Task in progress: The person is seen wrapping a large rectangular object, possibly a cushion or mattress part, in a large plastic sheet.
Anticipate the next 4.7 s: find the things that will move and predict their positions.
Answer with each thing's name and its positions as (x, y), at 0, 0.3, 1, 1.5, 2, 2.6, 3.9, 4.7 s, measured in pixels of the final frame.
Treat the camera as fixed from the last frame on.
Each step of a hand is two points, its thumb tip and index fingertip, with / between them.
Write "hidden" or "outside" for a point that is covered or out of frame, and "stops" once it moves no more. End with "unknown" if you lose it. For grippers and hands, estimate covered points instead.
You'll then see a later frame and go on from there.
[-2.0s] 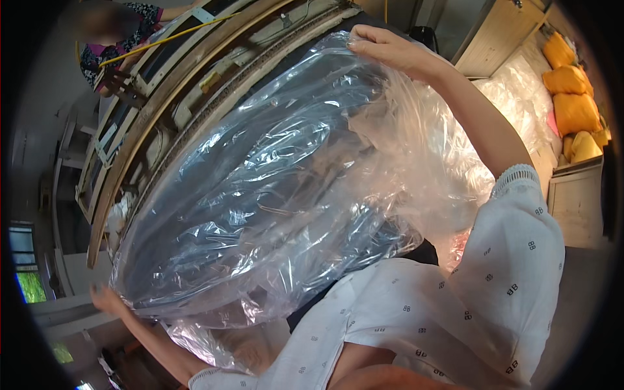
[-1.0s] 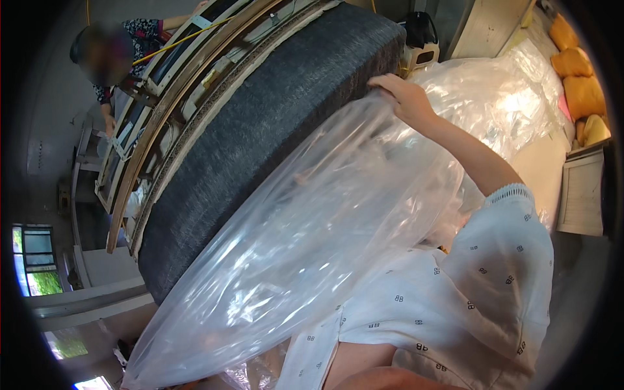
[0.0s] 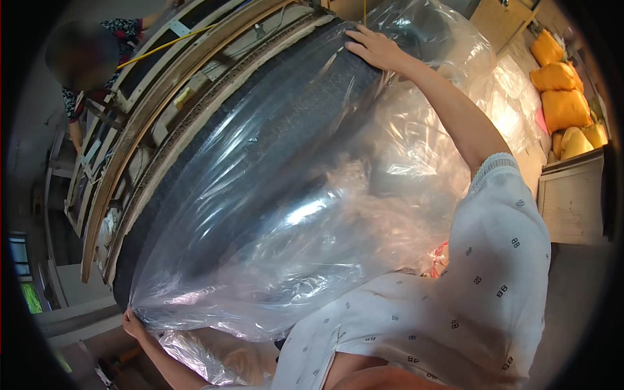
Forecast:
large clear plastic sheet: (297, 200) (258, 223) (215, 236) (247, 280) (275, 255) (282, 263) (280, 229) (267, 222)
left hand: (126, 308)/(127, 309) (121, 294)/(120, 291) (115, 272)/(117, 274) (115, 275)/(113, 277) (113, 274)/(113, 277) (118, 271)/(116, 271) (119, 281)/(118, 282) (129, 358)/(128, 355)
right hand: (351, 47)/(349, 31) (359, 30)/(353, 22) (210, 330)/(192, 317) (453, 187)/(447, 184) (399, 212)/(399, 200) (368, 169)/(363, 144) (399, 71)/(391, 76) (285, 72)/(289, 67)

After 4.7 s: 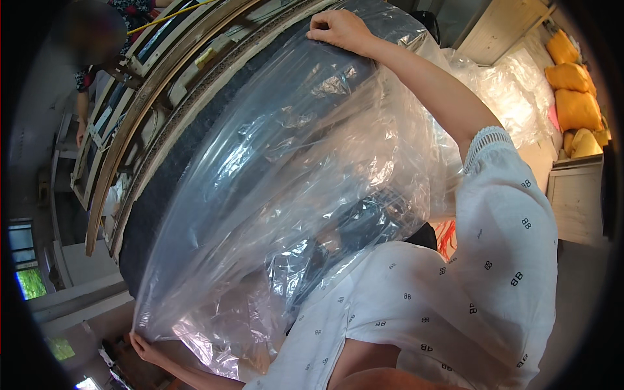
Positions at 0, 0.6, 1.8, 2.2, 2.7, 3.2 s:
large clear plastic sheet: (288, 185) (252, 200) (266, 166) (264, 171) (319, 213) (340, 184)
left hand: (133, 336)/(132, 332) (113, 305)/(113, 301) (107, 255)/(112, 249) (99, 271)/(100, 270) (275, 90)/(252, 71) (125, 339)/(126, 333)
right hand: (311, 36)/(315, 32) outside outside (323, 20)/(329, 21) (336, 85)/(344, 86) (413, 147)/(415, 136)

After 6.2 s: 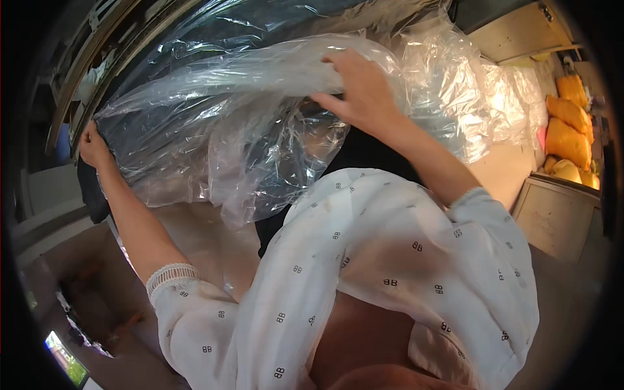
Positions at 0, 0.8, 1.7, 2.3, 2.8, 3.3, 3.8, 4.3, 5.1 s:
large clear plastic sheet: (253, 117) (377, 91) (262, 130) (296, 71) (303, 64) (293, 64) (302, 75) (271, 72) (267, 60)
left hand: (90, 119)/(90, 123) (95, 116)/(94, 123) (88, 162)/(87, 168) (89, 171)/(89, 175) (85, 190)/(85, 191) (88, 195)/(89, 196) (94, 287)/(95, 283) (64, 244)/(63, 243) (72, 152)/(73, 160)
right hand: (322, 94)/(330, 64) (568, 153)/(563, 145) (330, 72)/(321, 52) outside outside outside outside outside outside

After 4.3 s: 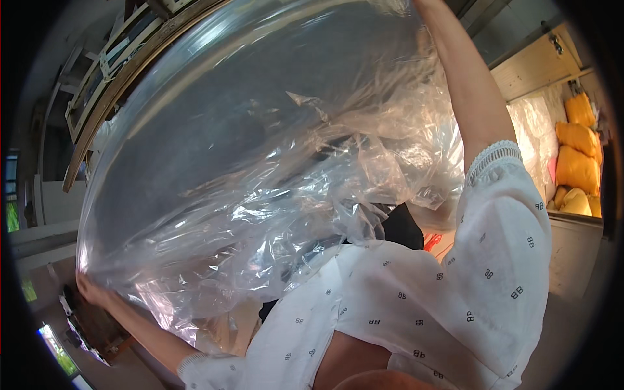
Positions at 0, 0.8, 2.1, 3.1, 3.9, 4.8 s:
large clear plastic sheet: (273, 161) (272, 135) (269, 172) (362, 166) (332, 170) (329, 125)
left hand: (81, 274)/(79, 271) (89, 189)/(90, 196) (99, 338)/(101, 331) (349, 90)/(350, 77) (95, 203)/(93, 198) (95, 235)/(94, 237)
right hand: outside outside (310, 55)/(312, 58) (401, 99)/(363, 84) (480, 164)/(480, 162) (436, 23)/(443, 26)

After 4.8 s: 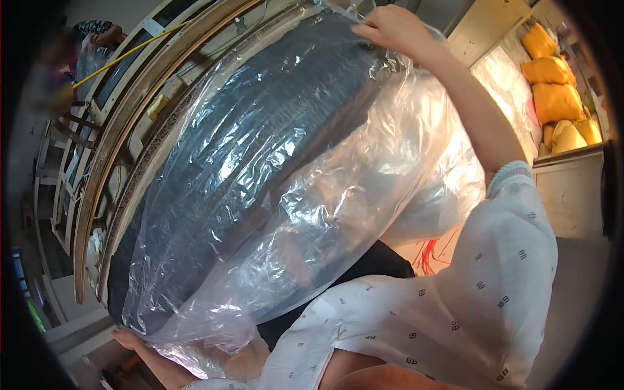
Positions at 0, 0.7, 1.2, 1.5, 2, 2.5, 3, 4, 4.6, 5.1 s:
large clear plastic sheet: (283, 185) (219, 274) (213, 257) (197, 300) (249, 300) (272, 241) (267, 212) (259, 234) (253, 245) (242, 255)
left hand: (115, 326)/(115, 327) (106, 314)/(106, 314) (104, 298)/(106, 298) (106, 299)/(107, 299) (105, 303)/(105, 303) (115, 303)/(114, 303) (143, 386)/(146, 388) outside outside outside
right hand: (359, 33)/(370, 31) (264, 57)/(257, 54) (192, 325)/(186, 321) (157, 341)/(167, 342) (482, 152)/(469, 145) outside (339, 43)/(343, 27) (264, 80)/(264, 84) (212, 105)/(216, 93) (225, 30)/(223, 30)

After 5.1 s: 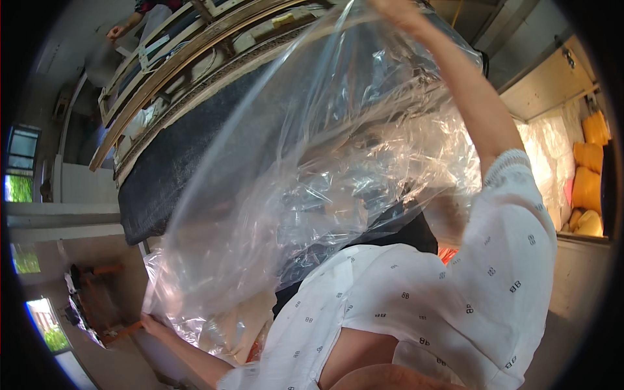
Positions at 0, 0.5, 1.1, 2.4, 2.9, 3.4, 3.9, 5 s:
large clear plastic sheet: (297, 171) (301, 155) (295, 128) (312, 142) (340, 136) (307, 161) (297, 174) (294, 171)
left hand: (141, 318)/(143, 314) (115, 186)/(115, 184) (108, 179)/(108, 180) (91, 234)/(83, 233) (249, 103)/(240, 103) (138, 239)/(138, 237) (161, 241)/(158, 238) (139, 230)/(137, 226)
right hand: outside (450, 26)/(450, 23) outside (375, 73)/(368, 49) (400, 60)/(411, 38) (376, 105)/(364, 76) (367, 48)/(373, 41) (371, 102)/(359, 81)

